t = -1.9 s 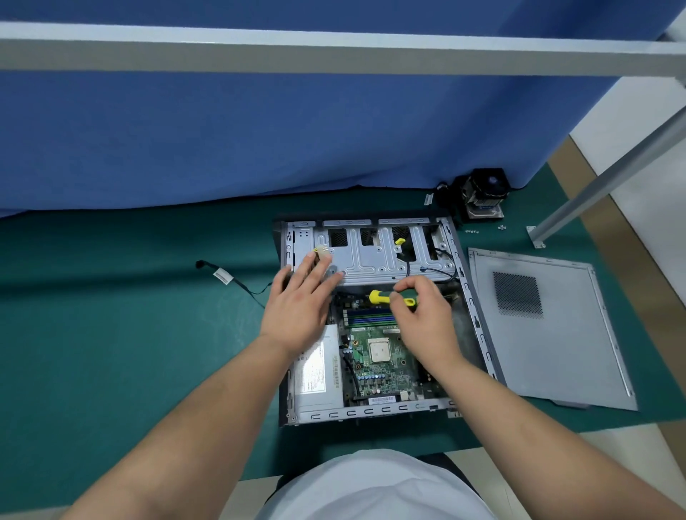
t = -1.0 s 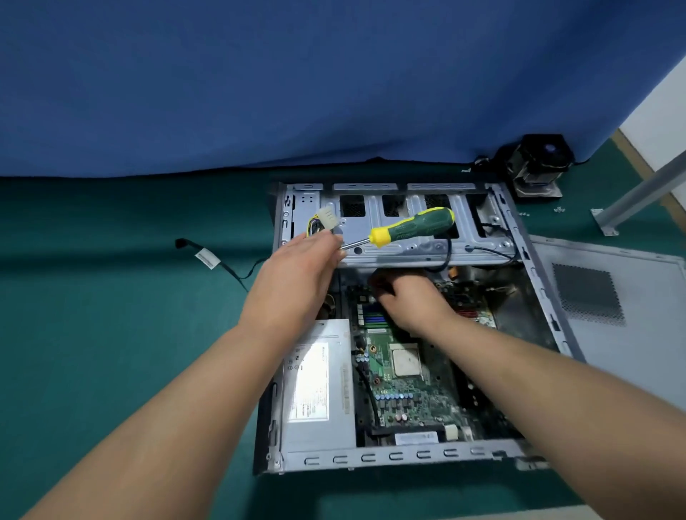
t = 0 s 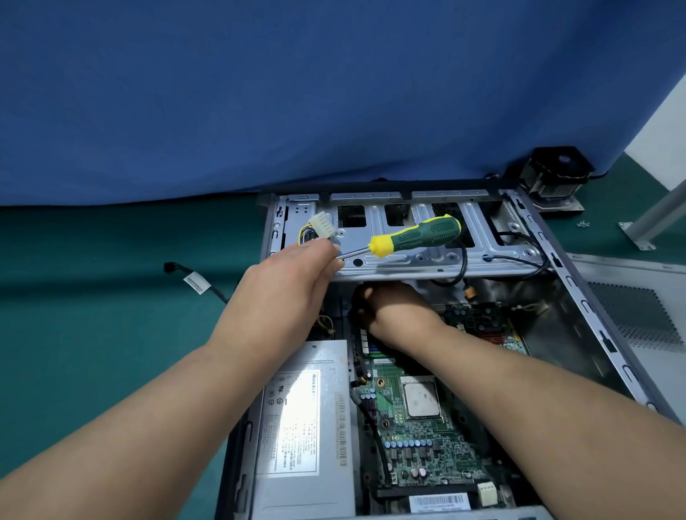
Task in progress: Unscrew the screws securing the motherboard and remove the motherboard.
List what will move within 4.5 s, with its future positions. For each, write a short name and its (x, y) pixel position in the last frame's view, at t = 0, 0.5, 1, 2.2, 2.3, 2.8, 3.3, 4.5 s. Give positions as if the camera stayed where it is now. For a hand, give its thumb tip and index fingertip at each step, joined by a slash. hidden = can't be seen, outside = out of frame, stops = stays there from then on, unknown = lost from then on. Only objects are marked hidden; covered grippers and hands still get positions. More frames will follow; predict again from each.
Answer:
yellow and green screwdriver: (383, 244) (382, 247) (382, 249) (383, 250) (383, 249) (383, 250) (380, 251) (463, 183)
left hand: (334, 260)/(332, 261) (335, 259)/(331, 261) (335, 262)/(330, 264) (335, 263)/(332, 262) (335, 262)/(333, 260) (334, 263)/(334, 260) (330, 272)/(333, 262) (439, 177)/(435, 184)
right hand: (361, 310)/(361, 305) (377, 315)/(359, 303) (376, 311)/(362, 302) (374, 312)/(361, 302) (377, 311)/(360, 302) (379, 312)/(360, 298) (416, 359)/(415, 356) (570, 221)/(554, 220)

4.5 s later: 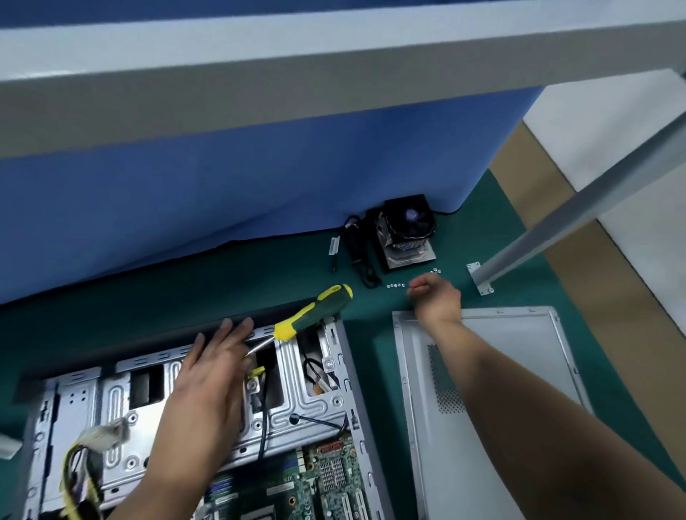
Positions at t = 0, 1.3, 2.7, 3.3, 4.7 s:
yellow and green screwdriver: (285, 330) (295, 479) (391, 429) (392, 456) (392, 456)
green motherboard: (289, 499) (289, 499) (289, 499) (289, 499) (294, 485)
left hand: (244, 360)/(253, 344) (235, 479)/(247, 447) (192, 500)/(195, 439) outside/(254, 510) outside/(236, 494)
right hand: (421, 291)/(407, 291) (306, 480)/(298, 439) (409, 440)/(406, 426) outside outside

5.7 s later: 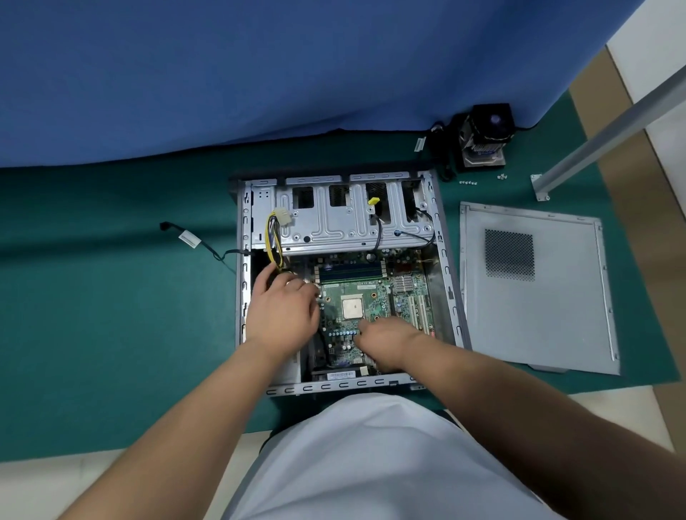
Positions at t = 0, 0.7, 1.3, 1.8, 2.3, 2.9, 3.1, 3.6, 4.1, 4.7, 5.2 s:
green motherboard: (370, 307) (368, 299) (362, 295) (348, 288) (349, 309) (377, 309) (373, 284) (455, 266) (537, 289) (532, 299) (530, 299)
left hand: (313, 300)/(311, 297) (310, 321)/(310, 317) (315, 366)/(311, 359) (281, 296)/(289, 306) (300, 294)/(309, 295) (307, 310)/(313, 293) (297, 297)/(298, 290) (408, 269)/(415, 252) (514, 281)/(505, 273) (517, 305)/(494, 285) (490, 324)/(521, 293)
right hand: (391, 347)/(377, 341) (377, 349)/(372, 333) (365, 327)/(365, 311) (363, 311)/(362, 297) (366, 333)/(360, 319) (415, 297)/(409, 301) (435, 270)/(453, 257) (488, 271)/(499, 282) (577, 301)/(596, 291) (576, 305)/(596, 293) (549, 317)/(555, 280)

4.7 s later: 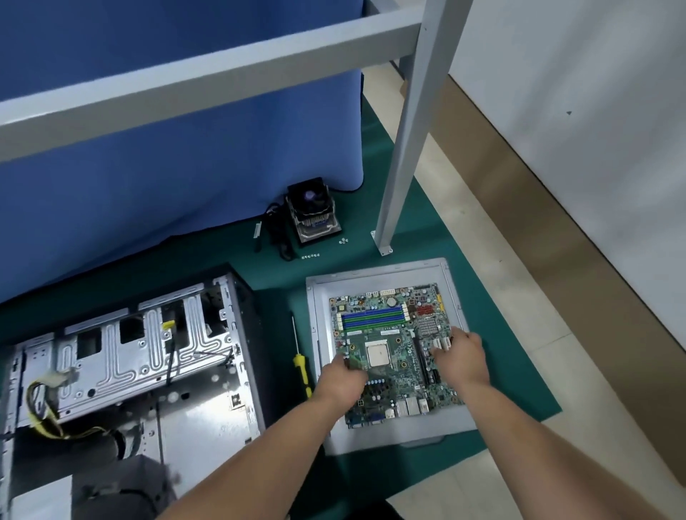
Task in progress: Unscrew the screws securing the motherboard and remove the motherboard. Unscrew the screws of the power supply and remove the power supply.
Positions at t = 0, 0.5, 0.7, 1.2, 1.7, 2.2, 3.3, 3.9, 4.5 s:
green motherboard: (394, 353) (395, 352) (395, 352) (395, 352) (405, 344) stops
open metal computer case: (139, 418) (139, 418) (139, 418) (139, 418) (146, 434) (140, 444) (99, 436) (103, 439) (98, 442)
left hand: (362, 374)/(346, 351) (349, 398)/(378, 352) (349, 400)/(378, 353) (304, 371)/(325, 347) (113, 412)/(143, 363) (101, 405)/(134, 352) (72, 427)/(88, 372) (84, 433)/(93, 418) (78, 461)/(79, 446)
right hand: (433, 350)/(454, 329) (412, 370)/(409, 327) (411, 370)/(408, 327) (393, 369)/(398, 333) (248, 412)/(261, 358) (262, 416)/(259, 358) (190, 379)/(175, 338) (153, 505)/(187, 501) (173, 459)/(205, 460)

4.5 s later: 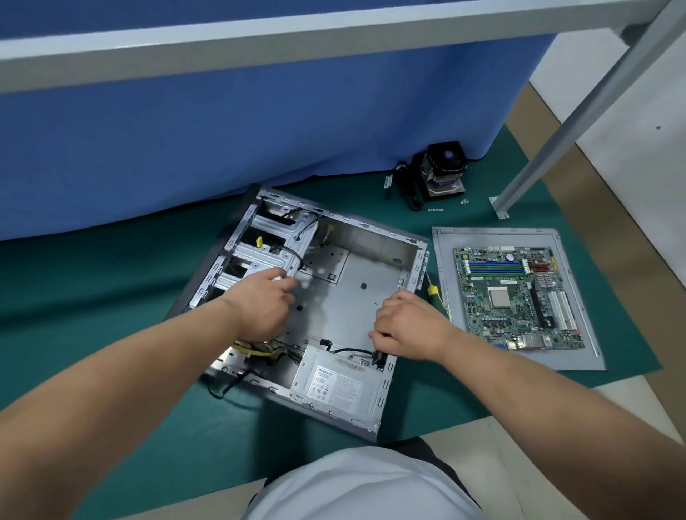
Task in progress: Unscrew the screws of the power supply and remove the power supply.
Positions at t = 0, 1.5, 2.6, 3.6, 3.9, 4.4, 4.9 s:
yellow and green screwdriver: (433, 291) (433, 291) (433, 291) (420, 249) (405, 258) (424, 250) (447, 282)
open metal computer case: (309, 307) (304, 313) (285, 302) (273, 300) stops
left hand: (289, 320)/(275, 316) (347, 319)/(334, 326) (318, 327)/(335, 326) (351, 253)/(352, 248) (351, 240)/(355, 243) (363, 258)/(367, 263) (347, 312)/(361, 312)
right hand: (372, 328)/(389, 337) (389, 303)/(398, 280) (364, 291)/(376, 260) (428, 279)/(424, 262) (429, 277)/(415, 259) (438, 245)/(451, 237) (457, 277)/(476, 263)

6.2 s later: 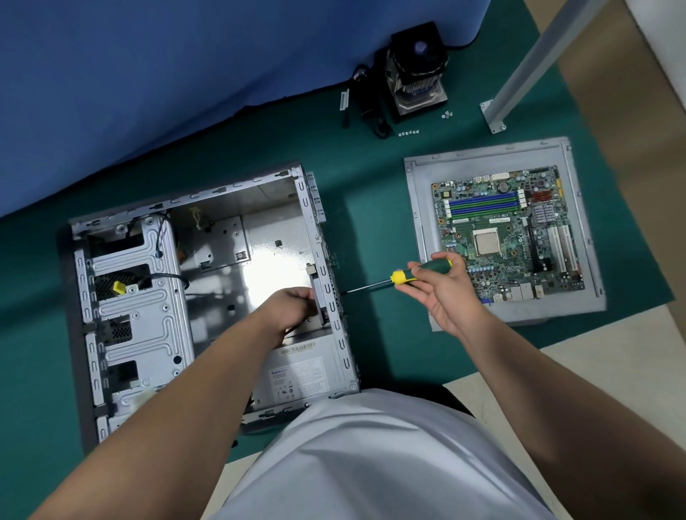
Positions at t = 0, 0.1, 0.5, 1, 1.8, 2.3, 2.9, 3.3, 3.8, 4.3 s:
right hand: (412, 275)/(430, 258) (412, 275)/(429, 257) (412, 275)/(431, 256) (409, 270)/(426, 253) (428, 240)/(426, 262) (429, 254)/(426, 262) (430, 252)/(425, 256) (430, 258)/(428, 258) (429, 249)/(428, 271) (429, 261)/(429, 263)

